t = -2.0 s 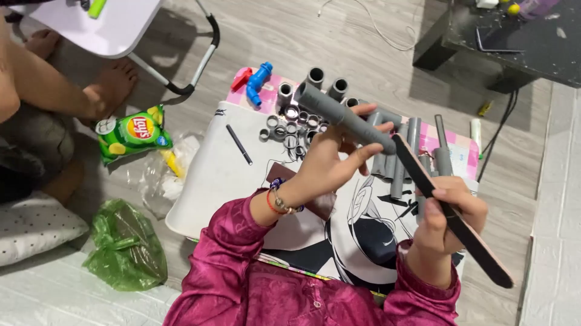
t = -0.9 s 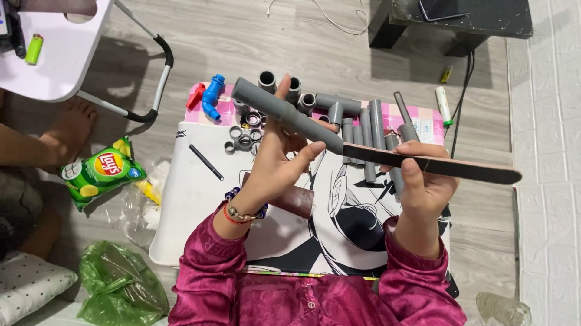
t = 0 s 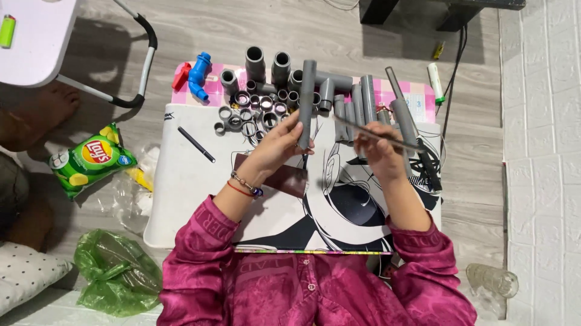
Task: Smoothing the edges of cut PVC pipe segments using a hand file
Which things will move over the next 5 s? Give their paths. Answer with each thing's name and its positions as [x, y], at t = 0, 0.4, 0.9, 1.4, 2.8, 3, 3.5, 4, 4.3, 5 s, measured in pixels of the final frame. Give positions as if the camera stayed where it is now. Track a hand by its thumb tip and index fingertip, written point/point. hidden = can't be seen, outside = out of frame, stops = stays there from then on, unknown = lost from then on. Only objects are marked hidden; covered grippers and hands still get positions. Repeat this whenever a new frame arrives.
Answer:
gray PVC pipe segment with tapered end: [307, 105] [298, 120] [300, 124] [308, 130] [302, 129] [303, 133] [300, 131] [304, 135] [303, 133] [298, 127]
long black hand file: [379, 135] [352, 158] [357, 156] [352, 162] [356, 152] [341, 162] [352, 151] [337, 162] [336, 161] [364, 149]
left hand: [301, 123]/[305, 105] [301, 144]/[310, 120] [298, 144]/[303, 125] [308, 153]/[310, 129] [306, 153]/[310, 128] [308, 154]/[311, 129] [304, 155]/[306, 130] [311, 156]/[313, 128] [309, 155]/[311, 129] [301, 146]/[306, 126]
right hand: [381, 139]/[374, 131] [354, 166]/[348, 151] [358, 156]/[352, 147] [349, 171]/[350, 166] [354, 156]/[352, 154] [341, 165]/[339, 162] [354, 154]/[348, 151] [339, 162]/[334, 160] [339, 161]/[333, 158] [376, 138]/[362, 145]

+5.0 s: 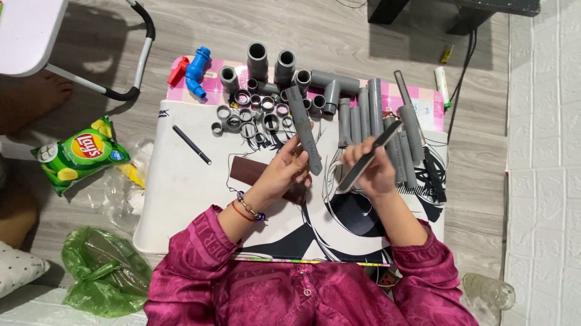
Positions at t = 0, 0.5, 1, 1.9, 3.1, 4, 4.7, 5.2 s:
gray PVC pipe segment with tapered end: [303, 129] [308, 131] [311, 134] [312, 134] [303, 128] [301, 130] [309, 134] [314, 134]
long black hand file: [369, 156] [355, 161] [346, 161] [346, 157] [347, 158] [352, 155] [343, 156] [337, 159]
left hand: [306, 150]/[312, 129] [308, 154]/[310, 131] [313, 154]/[316, 128] [319, 157]/[318, 130] [310, 151]/[305, 128] [311, 151]/[302, 129] [318, 160]/[307, 132] [317, 160]/[311, 133]
right hand: [383, 145]/[367, 152] [360, 155]/[351, 158] [352, 157]/[342, 156] [352, 154]/[342, 151] [350, 159]/[343, 154] [355, 152]/[349, 149] [345, 152]/[338, 148] [339, 155]/[333, 151]

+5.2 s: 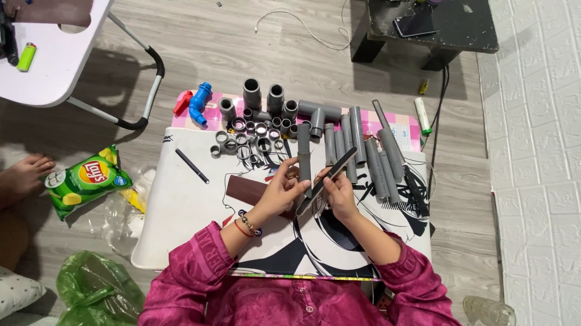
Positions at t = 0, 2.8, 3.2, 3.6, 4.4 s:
gray PVC pipe segment with tapered end: [304, 159] hidden [257, 172] [280, 183] [285, 191]
long black hand file: [326, 182] hidden [355, 186] [357, 179] [342, 184]
right hand: [327, 177]/[322, 175] [561, 307]/[548, 313] [360, 176]/[346, 188] [345, 174]/[353, 173] [332, 179]/[321, 164]

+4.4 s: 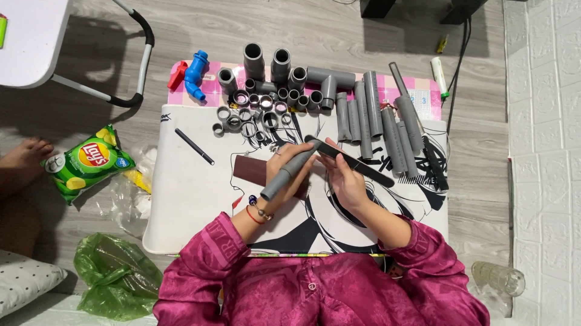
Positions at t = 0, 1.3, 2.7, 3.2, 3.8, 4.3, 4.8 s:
gray PVC pipe segment with tapered end: [288, 173] [266, 150] [305, 195] [311, 175] [305, 183] [302, 187] [298, 188]
left hand: [316, 163]/[317, 151] [283, 144]/[283, 135] [328, 188]/[333, 166] [317, 172]/[313, 161] [306, 165]/[319, 148] [301, 162]/[313, 150] [301, 162]/[313, 151]
right hand: [338, 157]/[326, 139] [342, 156]/[328, 155] [338, 157]/[336, 162] [328, 166]/[331, 161] [345, 158]/[326, 155] [353, 151]/[329, 154] [354, 152]/[327, 154]

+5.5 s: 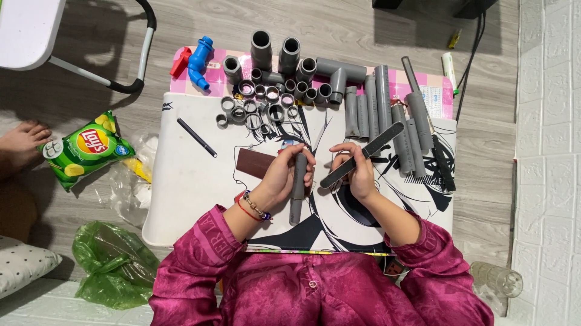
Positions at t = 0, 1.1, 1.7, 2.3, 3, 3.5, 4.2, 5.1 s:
long black hand file: [361, 155] [360, 156] [359, 156] [360, 155] [357, 155] [357, 154] [354, 165] [337, 177]
left hand: [300, 145]/[313, 161] [299, 153]/[302, 166] [304, 151]/[303, 167] [304, 157]/[308, 161] [301, 154]/[308, 159] [297, 157]/[312, 152] [312, 156]/[315, 147] [310, 149]/[304, 144]
right hand: [360, 147]/[332, 149] [357, 148]/[330, 151] [356, 148]/[329, 151] [357, 147]/[330, 150] [355, 146]/[328, 150] [358, 145]/[329, 149] [345, 158]/[332, 140] [329, 183]/[328, 140]

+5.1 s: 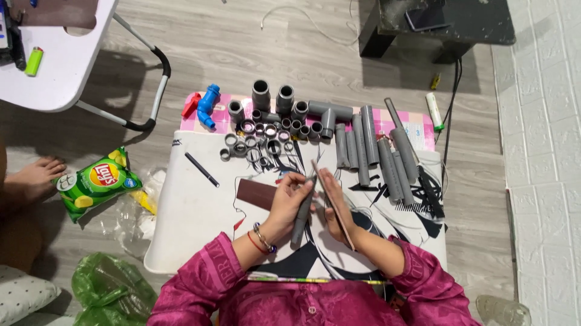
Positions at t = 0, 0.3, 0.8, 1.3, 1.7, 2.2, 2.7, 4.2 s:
gray PVC pipe segment with tapered end: [302, 213] [300, 213] [302, 214] [303, 213] [307, 216] [308, 224] [307, 223] [291, 211]
long black hand file: [333, 205] [326, 207] [324, 210] [322, 208] [321, 209] [327, 208] [325, 208] [333, 196]
left hand: [309, 180]/[304, 176] [300, 175]/[305, 184] [298, 173]/[304, 191] [304, 177]/[312, 186] [305, 182]/[311, 192] [305, 186]/[314, 190] [305, 186]/[315, 185] [294, 170]/[302, 183]
right hand: [326, 210]/[324, 172] [316, 208]/[310, 172] [309, 218]/[309, 178] [310, 219]/[309, 176] [309, 225]/[310, 177] [314, 220]/[311, 172] [315, 219]/[312, 173] [337, 202]/[324, 171]

